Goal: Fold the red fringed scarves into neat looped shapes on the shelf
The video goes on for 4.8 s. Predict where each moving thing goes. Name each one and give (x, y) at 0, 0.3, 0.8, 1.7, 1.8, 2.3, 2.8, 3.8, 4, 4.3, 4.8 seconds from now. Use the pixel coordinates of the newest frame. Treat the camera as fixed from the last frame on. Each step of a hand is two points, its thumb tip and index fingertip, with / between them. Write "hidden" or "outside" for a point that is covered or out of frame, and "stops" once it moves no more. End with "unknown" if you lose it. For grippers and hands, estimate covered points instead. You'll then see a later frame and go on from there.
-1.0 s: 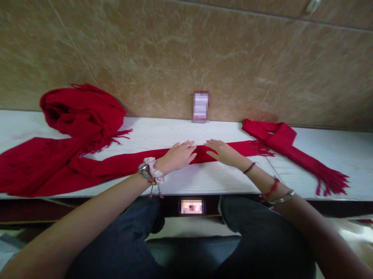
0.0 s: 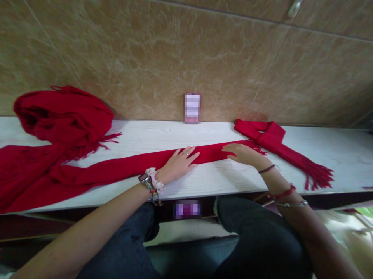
long red fringed scarf: (124, 167) (125, 167) (127, 166) (123, 168) (123, 167) (127, 167) (125, 168) (128, 168) (131, 167) (133, 163) (133, 163)
left hand: (197, 165)/(199, 154) (198, 165)/(202, 155) (200, 164)/(201, 156) (198, 164)/(202, 155) (198, 163)/(202, 155) (198, 163)/(201, 154) (198, 163)/(200, 154) (109, 157)/(112, 147) (73, 164)/(54, 155) (85, 155)/(65, 151) (76, 166)/(90, 162)
right hand: (228, 154)/(221, 151) (241, 153)/(230, 151) (246, 151)/(236, 150) (246, 143)/(241, 142) (246, 144)/(240, 144) (240, 143)/(231, 143) (230, 147)/(225, 141) (190, 158)/(184, 149) (185, 161)/(179, 154) (190, 162)/(185, 155) (187, 167)/(180, 157)

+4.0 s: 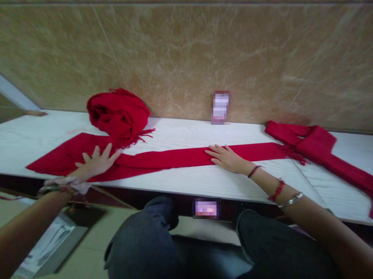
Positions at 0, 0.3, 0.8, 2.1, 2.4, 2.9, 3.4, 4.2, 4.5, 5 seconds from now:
long red fringed scarf: (162, 160) (164, 156) (164, 156) (164, 159) (164, 158) (179, 159) (155, 157) (161, 155) (165, 156) (169, 156)
left hand: (121, 151)/(109, 142) (129, 145)/(115, 140) (123, 153)/(131, 151) (132, 165)/(143, 166) (131, 163)/(143, 165) (166, 173)/(175, 163) (189, 156)/(192, 148) (193, 157)/(196, 148) (231, 152)/(234, 147) (252, 152)/(250, 150)
right hand: (211, 160)/(204, 152) (216, 162)/(210, 153) (213, 166)/(206, 155) (226, 160)/(205, 161) (226, 162)/(206, 162) (221, 166)/(209, 162) (201, 161)/(196, 151) (270, 152)/(265, 145) (262, 161)/(258, 154) (269, 166)/(259, 165)

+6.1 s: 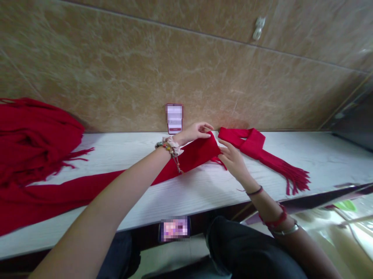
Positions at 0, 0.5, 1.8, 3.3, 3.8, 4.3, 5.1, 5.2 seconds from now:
long red fringed scarf: (102, 184) (77, 190) (114, 184) (102, 191) (100, 186) (107, 185) (114, 186) (115, 186)
left hand: (211, 137)/(213, 131) (204, 135)/(207, 124) (203, 175)/(201, 161) outside outside outside (41, 199)/(50, 194) (37, 196)/(48, 190)
right hand: (218, 154)/(214, 142) (210, 137)/(206, 134) (211, 161)/(206, 155) (149, 183)/(138, 177) (168, 177)/(161, 169) (168, 177)/(161, 170) (176, 177)/(162, 173) (177, 176)/(162, 175)

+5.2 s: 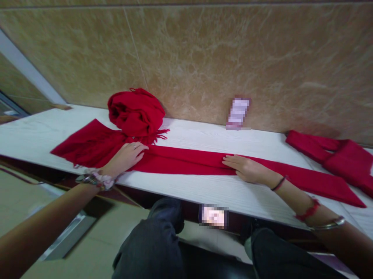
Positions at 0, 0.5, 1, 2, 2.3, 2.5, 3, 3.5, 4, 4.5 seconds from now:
long red fringed scarf: (184, 161) (183, 161) (182, 159) (182, 160) (183, 158) (183, 159) (182, 162) (168, 156) (174, 159) (174, 157)
left hand: (143, 153)/(146, 151) (137, 147)/(143, 144) (135, 150)/(142, 151) (132, 156)/(140, 157) (152, 158)/(156, 158) unknown
right hand: (235, 169)/(220, 164) (233, 164)/(221, 157) (231, 170)/(217, 168) (231, 172)/(217, 169) (231, 171)/(216, 167) (231, 169)/(218, 165) (231, 176)/(218, 174) (228, 180)/(216, 174) (236, 165)/(230, 153) (234, 175)/(228, 160)

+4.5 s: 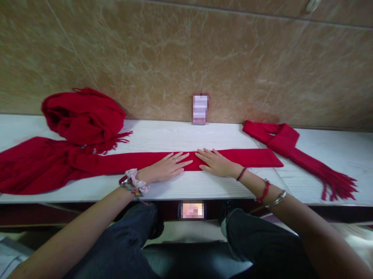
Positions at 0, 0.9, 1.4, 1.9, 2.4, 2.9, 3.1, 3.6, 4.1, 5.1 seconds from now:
long red fringed scarf: (134, 161) (135, 161) (136, 162) (137, 161) (138, 161) (133, 159) (131, 159) (128, 161) (161, 162) (162, 156)
left hand: (183, 169)/(191, 163) (187, 170)/(191, 170) (193, 170)/(197, 159) (193, 165)/(197, 155) (192, 163)/(195, 153) (179, 159)/(183, 150) (173, 167)/(174, 159) (162, 163)/(174, 162) (181, 154)/(181, 152) (261, 128)/(259, 125)
right hand: (198, 167)/(194, 155) (207, 169)/(200, 169) (205, 168)/(200, 157) (204, 165)/(200, 154) (232, 156)/(229, 148) (196, 174)/(194, 169) (193, 170)/(191, 168) (189, 165)/(187, 164) (194, 165)/(192, 167) (272, 142)/(264, 135)

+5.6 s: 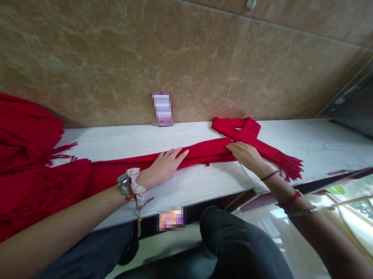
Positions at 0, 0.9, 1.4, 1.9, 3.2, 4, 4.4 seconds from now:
long red fringed scarf: (125, 166) (149, 159) (142, 165) (121, 168) (119, 165) stops
left hand: (173, 164)/(186, 152) (113, 175)/(105, 157) (88, 181)/(94, 181) (5, 173)/(28, 162) (182, 152)/(188, 151) (182, 146)/(187, 146) (182, 143)/(189, 146)
right hand: (233, 150)/(226, 147) (210, 159)/(197, 150) unknown

